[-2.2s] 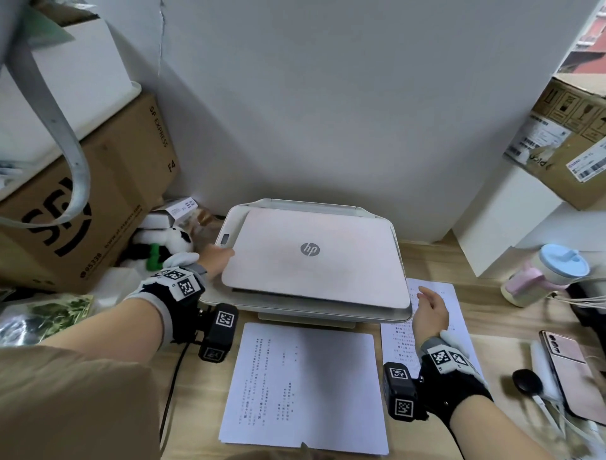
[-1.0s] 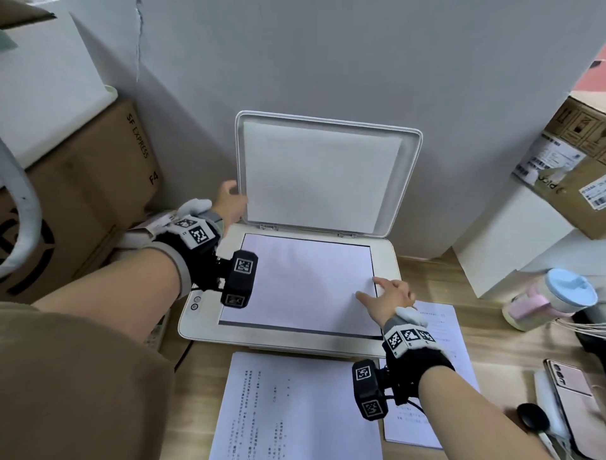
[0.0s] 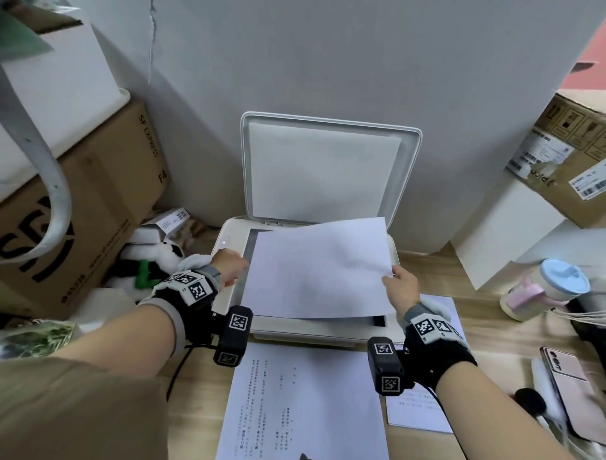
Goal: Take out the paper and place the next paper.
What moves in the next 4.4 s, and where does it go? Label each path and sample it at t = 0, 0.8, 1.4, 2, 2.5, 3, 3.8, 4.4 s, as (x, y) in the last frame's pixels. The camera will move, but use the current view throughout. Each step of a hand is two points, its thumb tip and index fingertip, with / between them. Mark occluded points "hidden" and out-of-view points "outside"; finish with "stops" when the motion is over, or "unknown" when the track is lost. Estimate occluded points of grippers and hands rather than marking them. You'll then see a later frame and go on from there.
densely printed paper sheet: (320, 270) (323, 271) (326, 299) (454, 291) (445, 370) (430, 387) stops
left hand: (246, 266)/(245, 262) (243, 250)/(256, 252) (245, 295)/(249, 282) (287, 355)/(287, 381) (258, 367)/(261, 373) (245, 363)/(249, 371) (238, 368)/(239, 371) (240, 374)/(241, 373)
right hand: (386, 282)/(376, 274) (405, 279)/(398, 272) (386, 315)/(383, 316) (456, 351)/(455, 354) (438, 397)/(431, 413) (425, 421)/(426, 424) (370, 384)/(372, 383) (376, 388)/(372, 387)

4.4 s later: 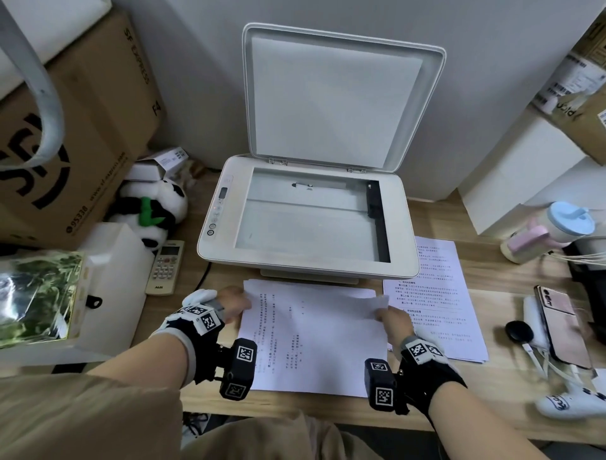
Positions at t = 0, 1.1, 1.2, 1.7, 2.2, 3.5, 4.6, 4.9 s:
white HP scanner lid: (338, 101) (338, 101) (338, 101) (338, 101) (338, 101) (338, 101) (338, 113) (335, 153)
half-printed paper sheet: (314, 337) (340, 149) (343, 160) (315, 214) stops
left hand: (250, 305)/(250, 305) (214, 104)/(265, 139) (225, 128)/(263, 160) (249, 221)/(246, 208) (254, 218)/(247, 204) (271, 223)/(261, 203) (230, 100)/(241, 100) (222, 138)/(238, 142)
right hand: (378, 319)/(375, 317) (457, 149)/(431, 164) (446, 165)/(421, 180) (379, 233)/(382, 231) (377, 229)/(380, 226) (364, 232)/(372, 215) (410, 210)/(407, 201) (443, 201)/(428, 199)

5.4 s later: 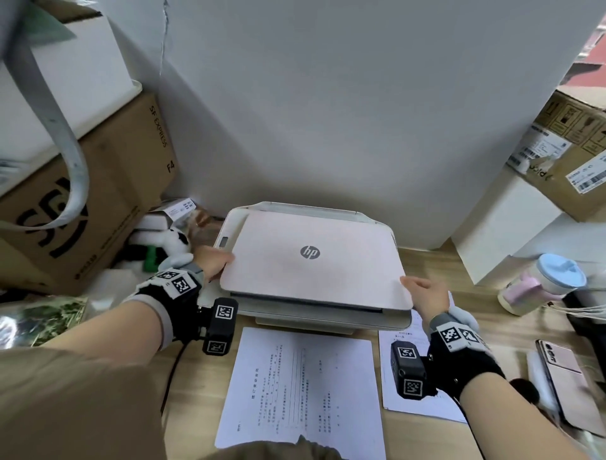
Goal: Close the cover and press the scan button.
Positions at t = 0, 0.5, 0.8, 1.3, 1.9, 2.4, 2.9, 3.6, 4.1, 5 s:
left hand: (232, 259)/(231, 263) (238, 273)/(229, 274) (230, 262)/(225, 262) (218, 255)/(214, 257) (206, 260)/(208, 263) (200, 282)/(205, 270) (204, 298)/(193, 277) stops
right hand: (401, 278)/(401, 278) (396, 288)/(401, 291) (398, 283)/(405, 282) (394, 282)/(399, 289) (401, 285)/(400, 292) (412, 304)/(405, 292) (412, 314)/(405, 305) stops

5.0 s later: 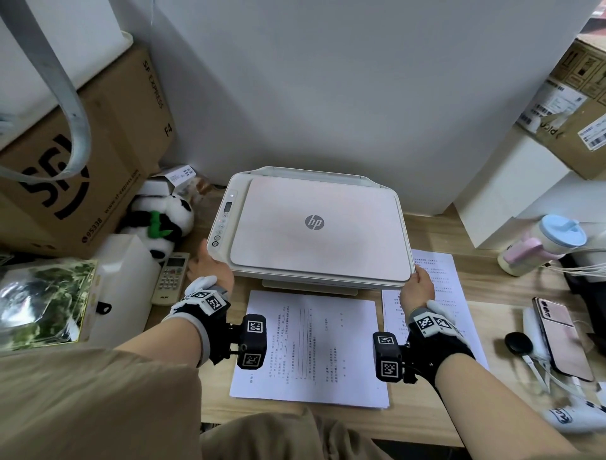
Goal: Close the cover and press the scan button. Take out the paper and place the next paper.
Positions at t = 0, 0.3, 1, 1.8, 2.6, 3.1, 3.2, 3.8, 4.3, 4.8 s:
white HP scanner lid: (318, 227) (318, 227) (318, 227) (319, 218) (336, 128) (334, 123) stops
half-printed paper sheet: hidden hidden hidden hidden (321, 211) (316, 224) (318, 224) (334, 194) (333, 211) (343, 235)
left hand: (212, 257)/(201, 240) (213, 255)/(201, 240) (209, 244)/(202, 231) (231, 199)/(232, 208) (246, 90)/(258, 96) (258, 151)/(262, 149) (254, 173)/(260, 175) (262, 185)/(261, 179) (262, 211)/(272, 212) (268, 236)/(274, 223)
right hand: (417, 273)/(411, 265) (417, 274)/(412, 266) (416, 272)/(411, 258) (432, 251)/(420, 244) (408, 212)/(388, 218) (374, 221)/(375, 220) (374, 226)/(372, 223) (399, 191)/(399, 188) (411, 230)/(398, 224) (404, 255)/(403, 260)

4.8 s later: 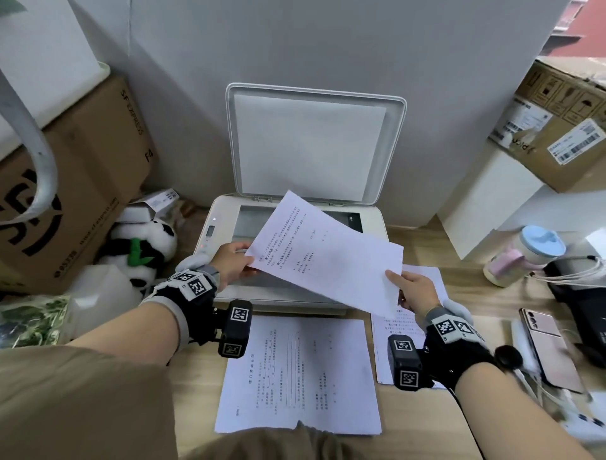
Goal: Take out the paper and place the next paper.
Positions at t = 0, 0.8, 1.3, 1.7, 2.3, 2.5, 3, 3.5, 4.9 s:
half-printed paper sheet: (327, 256) (445, 263) (421, 327) (407, 338) stops
printed form sheet with lines: (300, 373) (300, 373) (300, 373) (300, 373) (300, 373) (300, 373) (302, 373) (319, 374) (304, 220)
left hand: (251, 260)/(258, 246) (294, 325)/(298, 345) (256, 327)/(260, 332) (247, 330)/(252, 337) (233, 341)/(232, 344) (235, 344)/(234, 343) (234, 342)/(235, 343) (231, 347)/(229, 346) (237, 216)/(240, 217)
right hand: (388, 274)/(388, 279) (439, 322)/(441, 322) (419, 360)/(420, 356) (414, 400)/(415, 406) (371, 356)/(371, 355) (366, 353)/(367, 354) (359, 346)/(367, 358) (384, 355)/(380, 357) (389, 229)/(374, 230)

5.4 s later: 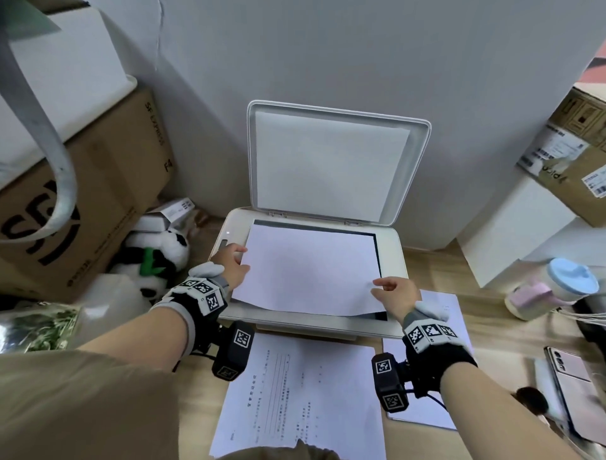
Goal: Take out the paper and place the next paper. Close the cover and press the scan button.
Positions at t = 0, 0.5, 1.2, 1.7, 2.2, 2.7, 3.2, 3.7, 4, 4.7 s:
white HP scanner lid: (334, 165) (334, 165) (334, 165) (334, 165) (332, 164) (328, 213) (316, 261) (315, 268) stops
left hand: (247, 267)/(245, 253) (256, 265)/(257, 254) (272, 276)/(263, 252) (274, 245)/(264, 227) (259, 168)/(247, 148) (225, 189)/(236, 196) (230, 256)/(229, 262) (211, 256)/(209, 253) (215, 258)/(211, 261) (205, 272)/(205, 266)
right hand: (374, 289)/(373, 282) (369, 284)/(374, 276) (356, 289)/(367, 269) (374, 271)/(377, 261) (396, 264)/(392, 252) (429, 260)/(410, 260) (412, 284)/(411, 284) (425, 292)/(423, 290) (415, 298)/(409, 294) (417, 308)/(408, 299)

